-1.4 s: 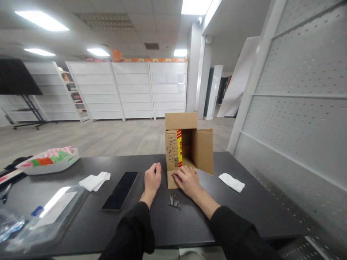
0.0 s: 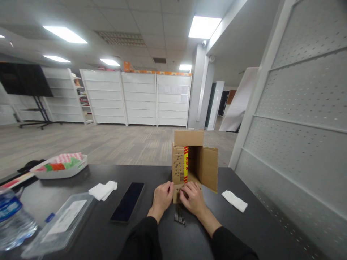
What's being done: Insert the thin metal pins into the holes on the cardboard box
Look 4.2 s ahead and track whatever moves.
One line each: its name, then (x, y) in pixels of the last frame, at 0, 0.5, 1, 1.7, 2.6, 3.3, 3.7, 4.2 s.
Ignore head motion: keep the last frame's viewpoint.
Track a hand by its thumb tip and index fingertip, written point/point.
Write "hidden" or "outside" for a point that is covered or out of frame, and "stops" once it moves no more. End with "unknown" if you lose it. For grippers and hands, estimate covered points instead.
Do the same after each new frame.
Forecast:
right hand: (182, 191)/(181, 193) (183, 191)/(182, 195) (183, 192)/(183, 196) (182, 201)/(181, 206) (178, 225)/(175, 214) stops

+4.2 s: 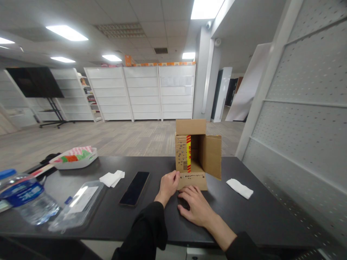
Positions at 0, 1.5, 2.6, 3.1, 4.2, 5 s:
thin metal pin: (178, 201) (187, 174) (184, 176) hidden hidden hidden
right hand: (180, 207)/(178, 200) (192, 178)/(187, 176) (187, 177)/(185, 177) (188, 182)/(185, 183) (180, 207)/(177, 199) (180, 204)/(178, 200)

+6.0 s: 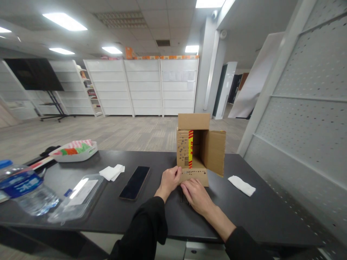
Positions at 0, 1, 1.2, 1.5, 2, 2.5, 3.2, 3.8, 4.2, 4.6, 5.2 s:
thin metal pin: (182, 185) (187, 170) (187, 169) (186, 169) (189, 171) hidden hidden hidden hidden hidden hidden
thin metal pin: hidden hidden hidden hidden hidden hidden hidden hidden hidden (182, 187) (189, 169)
right hand: (183, 186)/(182, 191) (192, 172)/(187, 171) (192, 172)/(187, 170) (190, 172)/(187, 171) (192, 174)/(189, 173) (190, 181)/(186, 181) (182, 204)/(178, 195) (183, 203)/(179, 197) (183, 202)/(179, 197) (185, 190)/(180, 192) (194, 170)/(190, 170)

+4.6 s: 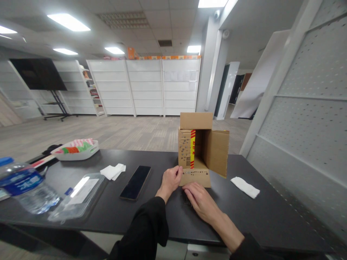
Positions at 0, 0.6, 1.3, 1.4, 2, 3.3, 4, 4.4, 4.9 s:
thin metal pin: (184, 188) (191, 169) (189, 171) (189, 171) (189, 173) hidden hidden hidden hidden
right hand: (187, 191)/(182, 193) (196, 170)/(192, 170) (193, 173)/(190, 172) (193, 173)/(190, 173) (192, 174)/(189, 174) (191, 180)/(188, 180) (190, 182)/(188, 183) (187, 193)/(185, 190) (186, 205)/(184, 196)

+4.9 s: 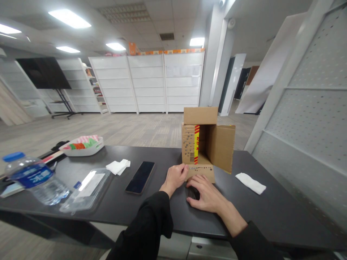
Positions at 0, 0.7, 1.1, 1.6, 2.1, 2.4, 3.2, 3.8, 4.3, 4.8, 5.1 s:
left hand: (187, 165)/(186, 174) (188, 167)/(187, 174) (189, 168)/(188, 174) (186, 165)/(185, 173) (186, 165)/(185, 173) (186, 166)/(185, 173) (180, 169)/(179, 173) (181, 170)/(180, 172) (181, 170)/(180, 172) (189, 181)/(188, 181) (199, 219)/(198, 215)
right hand: (190, 199)/(188, 190) (188, 187)/(187, 189) (198, 172)/(194, 173) (203, 167)/(199, 168) (198, 169)/(195, 170) (197, 168)/(195, 170) (199, 169)/(196, 170) (199, 173)/(196, 175) (196, 183)/(193, 184) stops

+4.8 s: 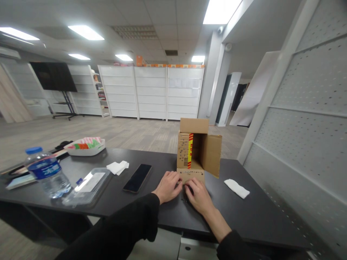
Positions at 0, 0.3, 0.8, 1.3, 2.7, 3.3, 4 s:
left hand: (181, 183)/(181, 184) (187, 217)/(187, 213) (176, 182)/(175, 183) (171, 168)/(170, 167) (168, 185)/(178, 171) (173, 227)/(195, 210) (170, 231)/(194, 216)
right hand: (188, 186)/(185, 188) (188, 186)/(185, 188) (187, 186)/(185, 188) (187, 186)/(186, 188) (183, 197)/(181, 191) (182, 202)/(180, 193) (182, 202)/(179, 192)

